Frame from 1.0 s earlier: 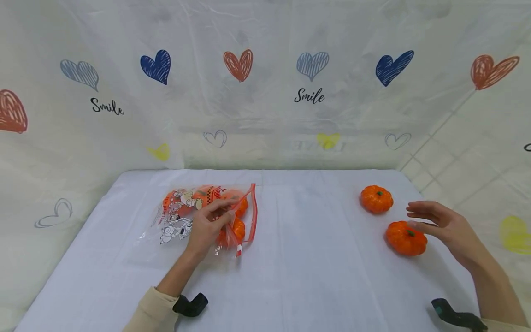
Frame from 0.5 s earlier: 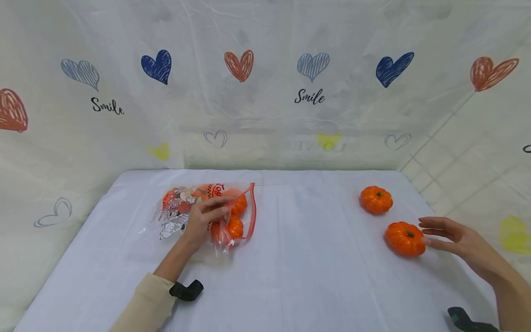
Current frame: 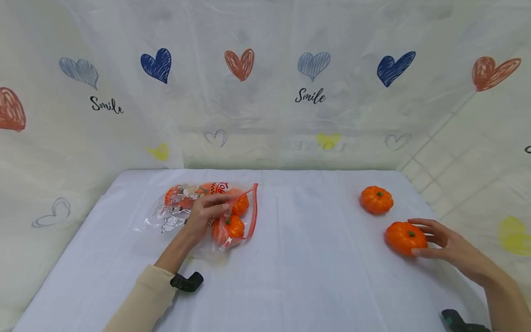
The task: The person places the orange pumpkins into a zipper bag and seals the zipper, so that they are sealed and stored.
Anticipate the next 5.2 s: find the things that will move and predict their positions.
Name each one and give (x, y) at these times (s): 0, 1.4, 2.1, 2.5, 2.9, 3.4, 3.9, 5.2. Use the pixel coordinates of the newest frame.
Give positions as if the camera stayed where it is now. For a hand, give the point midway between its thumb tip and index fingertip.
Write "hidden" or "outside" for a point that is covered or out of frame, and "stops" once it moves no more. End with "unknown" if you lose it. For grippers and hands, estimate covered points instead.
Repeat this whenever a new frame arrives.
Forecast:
small orange pumpkin: (405, 239) (356, 231) (334, 227) (324, 223) (317, 221) (307, 219) (295, 217) (265, 219)
right hand: (418, 235) (369, 229) (347, 226) (337, 222) (331, 220) (318, 218) (308, 216) (279, 217)

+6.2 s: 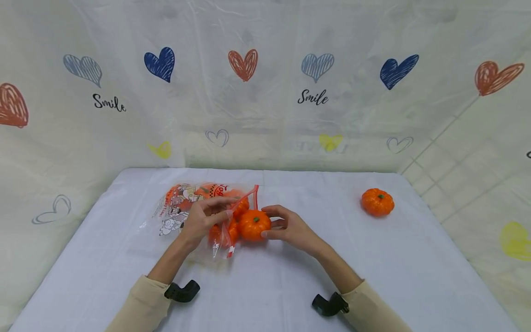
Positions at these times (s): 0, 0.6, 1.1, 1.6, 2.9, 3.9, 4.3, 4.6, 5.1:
small orange pumpkin: (254, 226) (245, 230) (242, 230) (240, 231) stops
right hand: (268, 222) (259, 227) (255, 228) (252, 230) (287, 213) (335, 194) (358, 187) (372, 186) (381, 188)

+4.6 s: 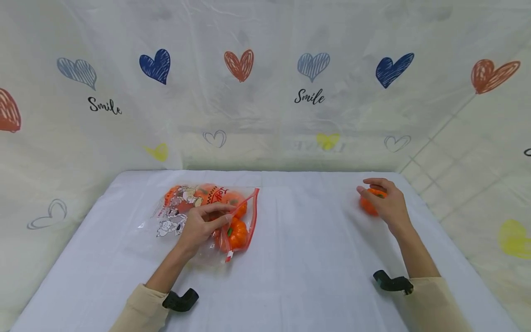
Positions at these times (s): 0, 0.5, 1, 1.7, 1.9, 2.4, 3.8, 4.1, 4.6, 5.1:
small orange pumpkin: (375, 201) (375, 201) (375, 201) (378, 203) (377, 203) (371, 205) (349, 205) (344, 203) (331, 207) (322, 207)
right hand: (370, 185) (380, 188) (389, 191) (393, 200) (390, 200) (382, 202) (359, 201) (356, 202) (344, 206) (336, 206)

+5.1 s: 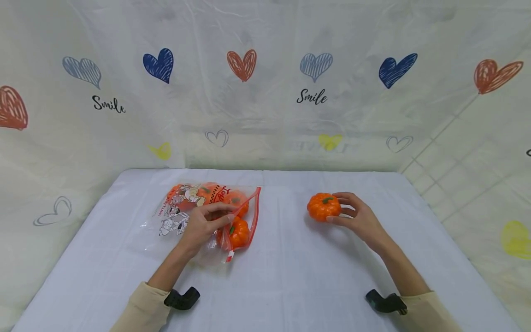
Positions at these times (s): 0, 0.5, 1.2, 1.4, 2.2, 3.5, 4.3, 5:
small orange pumpkin: (324, 207) (311, 210) (293, 220) (291, 221) (272, 227) (256, 233) (249, 234) (243, 235)
right hand: (338, 206) (326, 210) (307, 219) (305, 220) (285, 227) (270, 231) (262, 233) (258, 236)

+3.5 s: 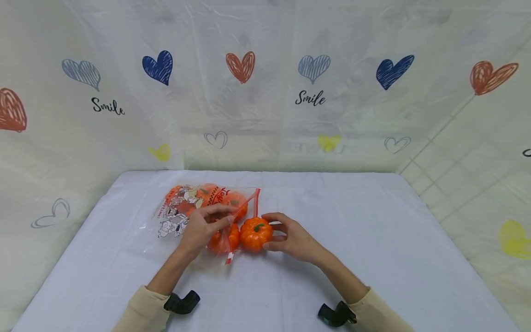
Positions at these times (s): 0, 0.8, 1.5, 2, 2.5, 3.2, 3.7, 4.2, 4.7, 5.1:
small orange pumpkin: (256, 234) (247, 235) (242, 236) (241, 234) (240, 235) (239, 235) (234, 236) (230, 237) (226, 238) (225, 238)
right hand: (269, 232) (261, 234) (258, 237) (256, 236) (256, 236) (254, 239) (250, 241) (247, 246) (249, 241) (246, 241)

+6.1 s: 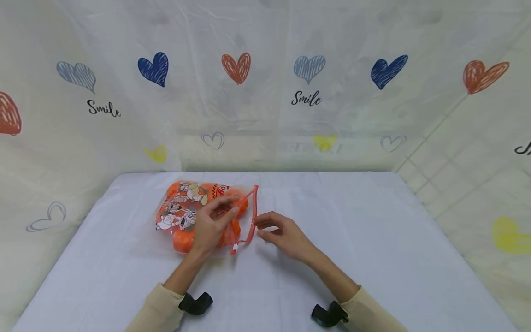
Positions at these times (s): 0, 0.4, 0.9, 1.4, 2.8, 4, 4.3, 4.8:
left hand: (244, 204) (239, 213) (242, 234) (238, 243) (236, 259) (236, 249) (235, 246) (230, 243)
right hand: (262, 228) (268, 223) (261, 228) (250, 234) (245, 246) (240, 247) (240, 244) (239, 238)

